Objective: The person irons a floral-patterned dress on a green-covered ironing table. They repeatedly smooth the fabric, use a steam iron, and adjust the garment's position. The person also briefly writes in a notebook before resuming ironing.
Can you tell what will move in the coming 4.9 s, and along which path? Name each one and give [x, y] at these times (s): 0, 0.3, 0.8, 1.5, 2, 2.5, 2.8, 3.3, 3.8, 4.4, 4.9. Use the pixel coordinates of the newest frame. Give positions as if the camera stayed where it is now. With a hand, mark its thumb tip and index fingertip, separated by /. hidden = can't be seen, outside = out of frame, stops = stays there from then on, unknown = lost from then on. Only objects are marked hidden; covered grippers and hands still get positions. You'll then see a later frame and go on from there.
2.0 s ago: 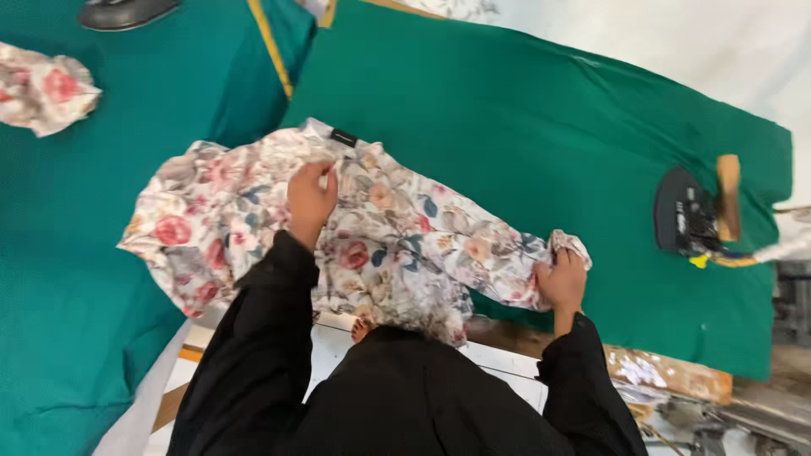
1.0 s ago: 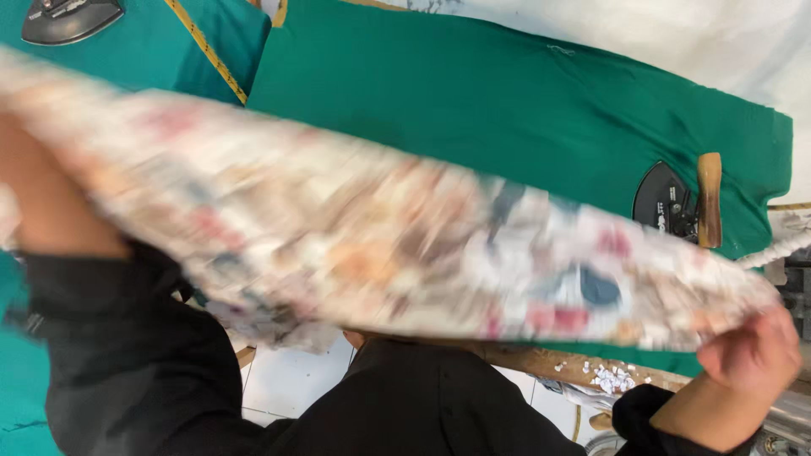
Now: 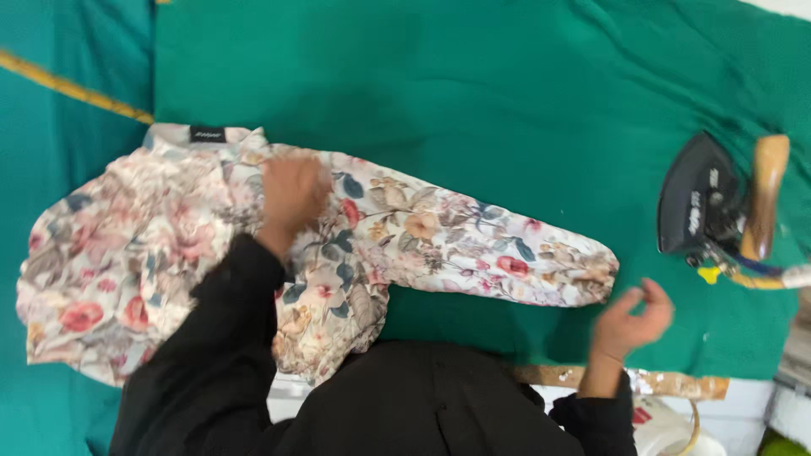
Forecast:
floral long-sleeved dress: [253, 241] [247, 234] [243, 194] stops
white lined notebook: hidden hidden hidden [590, 364] [640, 393] [558, 257] [481, 219] [441, 216] [462, 207] [469, 220] [470, 221]
purple striped pen: hidden hidden hidden hidden hidden hidden hidden hidden [471, 237] [555, 278] [498, 268]
left hand: [330, 176]/[320, 164] [353, 213]/[351, 179] [344, 269]/[338, 269] [313, 231]/[305, 250] [328, 219]/[323, 232] [462, 247]/[470, 233] [470, 251]/[438, 211] [436, 227]/[399, 203] [416, 254]/[414, 239] [421, 293]/[399, 264] [426, 304]/[429, 294]
right hand: [626, 286]/[626, 276] [568, 261]/[592, 239] [693, 426]/[685, 416] [599, 343]/[630, 349] [644, 404]/[677, 402] [596, 278]/[591, 254] [496, 238]/[494, 196] [480, 244]/[477, 196] [526, 229]/[529, 219] [527, 254]/[527, 250] [469, 246]/[477, 244]

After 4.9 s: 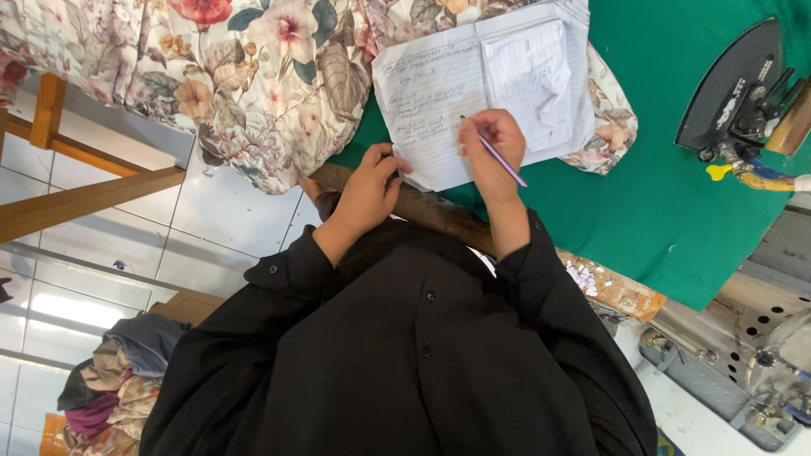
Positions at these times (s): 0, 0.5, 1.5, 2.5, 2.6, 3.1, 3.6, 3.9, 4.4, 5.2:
white lined notebook: [482, 94] [484, 96] [482, 95] [483, 96] [483, 96] [483, 96] [513, 97] [501, 91] [544, 176] [558, 334]
purple striped pen: [497, 155] [490, 151] [490, 148] [490, 149] [488, 149] [554, 154] hidden hidden hidden hidden
left hand: [398, 182]/[405, 169] [395, 184]/[407, 153] [394, 181]/[413, 147] [393, 180]/[412, 148] [393, 180]/[412, 148] [391, 179]/[410, 147] [435, 179]/[446, 138] [455, 172]/[465, 125] [457, 183]/[479, 148] outside
right hand: [470, 124]/[480, 124] [465, 118]/[472, 141] [465, 114]/[472, 136] [466, 115]/[473, 137] [467, 115]/[474, 137] [519, 120]/[519, 141] [566, 107]/[578, 100] [565, 101]/[551, 95] [554, 246]/[571, 242] [552, 353]/[565, 372]

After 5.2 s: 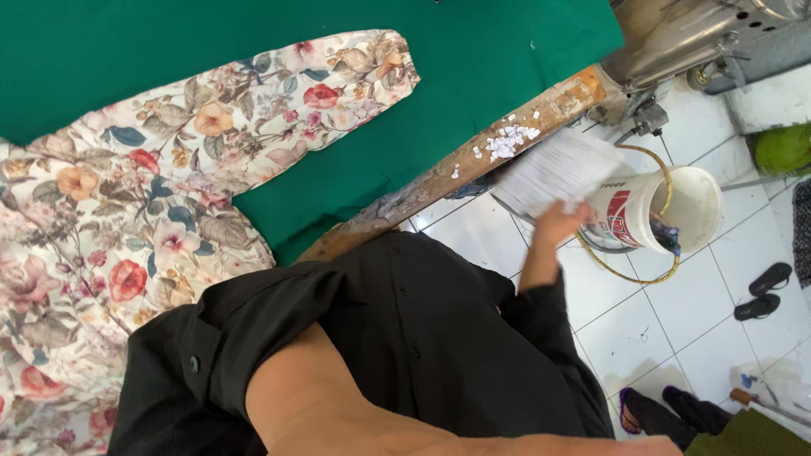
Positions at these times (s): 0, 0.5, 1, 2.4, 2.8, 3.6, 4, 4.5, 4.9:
black steam iron with wooden handle: outside outside outside [130, 131] [216, 170] [293, 66] [350, 14] outside outside
white lined notebook: [558, 175] [501, 162] hidden hidden hidden hidden hidden hidden [484, 152]
left hand: outside [255, 427]/[476, 311] [219, 225]/[231, 217] [129, 259]/[83, 257] [122, 262]/[81, 258] [210, 102]/[187, 81] [204, 122]/[166, 103] [223, 242]/[190, 236] [284, 183]/[266, 155]
right hand: [569, 191]/[597, 190] [493, 156]/[491, 162] [399, 66]/[404, 37] [151, 96]/[148, 86] [245, 131]/[229, 116] [318, 43]/[307, 29] outside [358, 10]/outside outside

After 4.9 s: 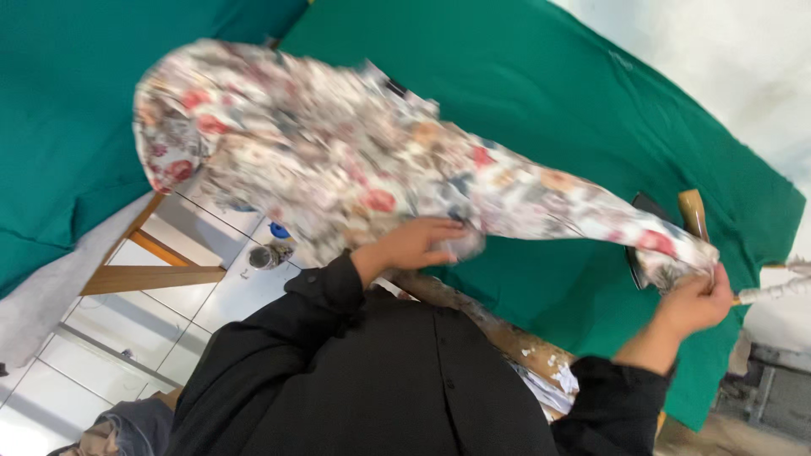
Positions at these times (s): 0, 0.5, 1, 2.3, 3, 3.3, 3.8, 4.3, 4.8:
floral long-sleeved dress: [355, 158] [383, 185] [388, 188] [569, 141] [411, 104] [405, 119] [393, 126] [397, 102] [397, 102]
left hand: [444, 257]/[457, 235] [184, 98]/[193, 114] [214, 101]/[192, 89] unknown
right hand: [708, 272]/[727, 256] [510, 310]/[524, 316] [456, 350]/[466, 342] outside [564, 289]/[572, 296] [597, 310]/[600, 307] [555, 330]/[555, 305] [617, 229]/[615, 224] [616, 68]/[626, 70]

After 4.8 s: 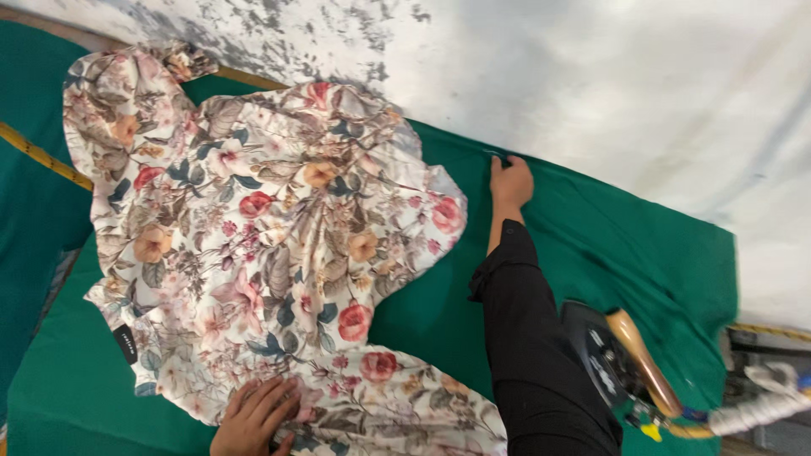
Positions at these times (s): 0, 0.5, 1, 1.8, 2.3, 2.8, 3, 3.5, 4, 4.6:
floral long-sleeved dress: [266, 247] [266, 247] [266, 247] [321, 265] [297, 268] [293, 293] [293, 293] [294, 286] [292, 294] [297, 300]
black steam iron with wooden handle: [611, 361] [611, 361] [611, 361] [611, 361] [611, 361] [611, 361] [599, 336] [465, 422] [328, 378] [417, 400]
small clear plastic clip: [497, 155] [535, 363] outside hidden hidden hidden hidden hidden hidden hidden
left hand: [292, 434]/[296, 392] [287, 436]/[293, 399] [192, 385]/[138, 382] [363, 327]/[341, 304] [349, 310]/[331, 298] [267, 364]/[245, 346] [214, 361]/[204, 353] [239, 343]/[228, 341] [233, 354]/[231, 355] [225, 341]/[223, 345]
right hand: [495, 152]/[506, 151] [562, 368]/[562, 372] outside [510, 438]/[516, 443] outside/[516, 440] [632, 380]/[657, 377] [617, 314]/[648, 300] [501, 409]/[503, 390] [362, 353]/[355, 332] [456, 367]/[452, 343]

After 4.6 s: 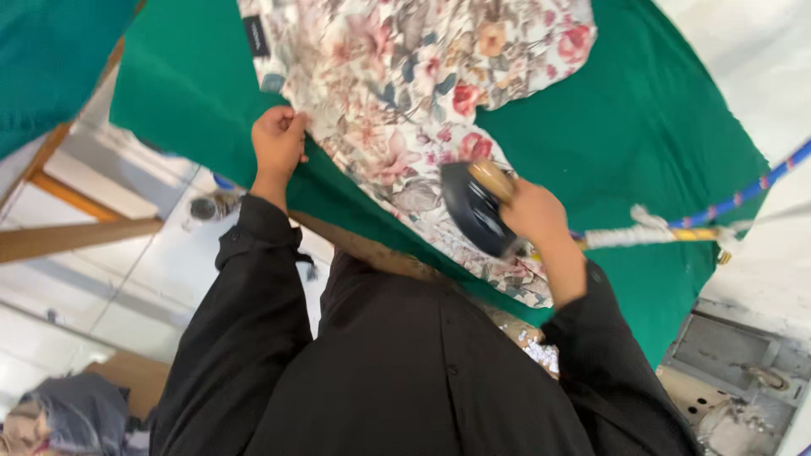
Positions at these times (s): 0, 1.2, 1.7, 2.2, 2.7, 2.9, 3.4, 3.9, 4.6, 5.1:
floral long-sleeved dress: [405, 82] [395, 121] [389, 111] [390, 79] [346, 78] [344, 81] [402, 107] [517, 113] [448, 100] [535, 111]
black steam iron with wooden handle: [485, 208] [418, 211] [536, 285] [657, 264] stops
left hand: [307, 110]/[303, 115] [275, 115]/[274, 127] [270, 118]/[270, 132] [305, 131]/[292, 139] [163, 147]/[146, 141] [203, 159]/[186, 154] [398, 220]/[382, 171] [262, 93]/[287, 80] [149, 39]/outside unknown
right hand: [508, 207]/[509, 189] [411, 206]/[411, 200] [540, 289]/[543, 268] [533, 249]/[567, 231] [478, 185]/[494, 170] [468, 168]/[478, 165] [712, 275]/[706, 276] outside outside outside

